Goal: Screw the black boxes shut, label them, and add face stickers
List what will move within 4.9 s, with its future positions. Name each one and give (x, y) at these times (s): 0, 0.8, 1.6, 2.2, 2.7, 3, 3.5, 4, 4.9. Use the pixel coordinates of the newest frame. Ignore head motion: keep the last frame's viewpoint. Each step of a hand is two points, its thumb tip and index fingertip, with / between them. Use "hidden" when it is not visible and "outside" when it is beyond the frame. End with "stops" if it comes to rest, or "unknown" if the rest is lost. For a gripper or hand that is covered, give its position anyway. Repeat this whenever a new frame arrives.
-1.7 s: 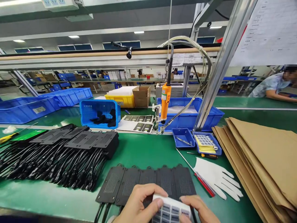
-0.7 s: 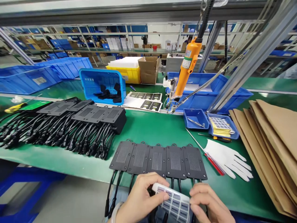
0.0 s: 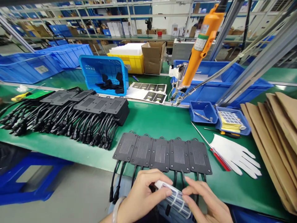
white sheet of small labels: (174, 199) (170, 212) (170, 214) (171, 214) (171, 214) (170, 214) (180, 222) stops
left hand: (171, 189)/(173, 187) (164, 189)/(175, 168) (164, 188)/(174, 169) (163, 188)/(177, 170) (164, 189)/(179, 172) (166, 186)/(177, 169) (183, 188)/(197, 173) (185, 190)/(196, 168) (187, 190)/(201, 170)
right hand: (187, 196)/(186, 180) (183, 164)/(182, 156) (183, 164)/(182, 157) (183, 164)/(182, 156) (185, 165)/(184, 154) (184, 178)/(176, 165) (207, 166)/(205, 171) (204, 165)/(203, 172) (203, 165)/(205, 165)

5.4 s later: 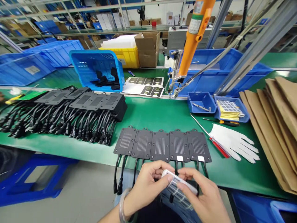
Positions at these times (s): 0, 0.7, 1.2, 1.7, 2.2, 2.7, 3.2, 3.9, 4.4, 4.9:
white sheet of small labels: (179, 189) (158, 185) (154, 185) (149, 193) (154, 197) (155, 197) (149, 194) (129, 200) (131, 200) (133, 199)
left hand: (174, 176)/(174, 174) (155, 179)/(158, 173) (153, 190)/(153, 167) (140, 176)/(151, 164) (145, 180)/(155, 161) (146, 179)/(159, 162) (142, 179)/(153, 161) (125, 178)/(135, 157) (127, 180)/(137, 158) (128, 179)/(141, 159)
right hand: (180, 183)/(180, 177) (166, 184)/(165, 191) (160, 178)/(154, 175) (163, 161)/(164, 155) (163, 154)/(164, 151) (162, 154)/(164, 152) (167, 165)/(158, 158) (142, 152)/(144, 157) stops

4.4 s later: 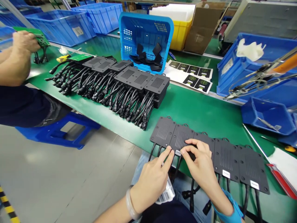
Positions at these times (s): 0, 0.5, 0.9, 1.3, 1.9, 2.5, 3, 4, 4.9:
white sheet of small labels: (166, 193) (168, 192) (167, 183) (172, 173) (164, 173) (157, 170) (156, 170) (157, 174) (158, 173)
left hand: (160, 170)/(173, 152) (161, 169)/(178, 155) (160, 164)/(172, 150) (157, 166)/(172, 164) (158, 173)/(161, 170) (149, 163)/(152, 159) (140, 159)/(155, 142) (144, 159)/(154, 143) (145, 158)/(156, 144)
right hand: (183, 149)/(181, 153) (183, 150)/(182, 153) (198, 164)/(181, 153) (180, 182)/(181, 177) (176, 177)/(173, 167) (171, 170)/(166, 169) (164, 137)/(165, 141) (162, 139)/(162, 143) (162, 143)/(158, 137)

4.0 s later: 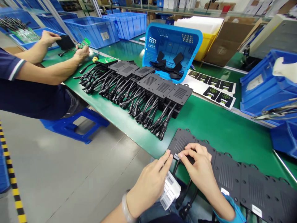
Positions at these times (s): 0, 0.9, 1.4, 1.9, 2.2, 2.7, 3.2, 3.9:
white sheet of small labels: (170, 190) (170, 189) (163, 180) (227, 98) (247, 101) stops
black box with two cables: (283, 201) (283, 201) (283, 201) (283, 201) (283, 201) (289, 212) (283, 207) (279, 207)
black box with two cables: (254, 190) (254, 190) (254, 190) (254, 190) (254, 190) (286, 207) (266, 195) (266, 195)
black box with two cables: (227, 175) (227, 175) (227, 175) (227, 175) (227, 175) (227, 175) (234, 181) (241, 178)
left hand: (159, 172)/(172, 156) (160, 171)/(173, 157) (174, 161)/(184, 154) (274, 130)/(265, 92) outside/(286, 174) outside (233, 209)/(268, 169) (218, 191)/(252, 149)
right hand: (180, 153)/(179, 157) (181, 158)/(177, 151) (237, 184)/(218, 168) unknown

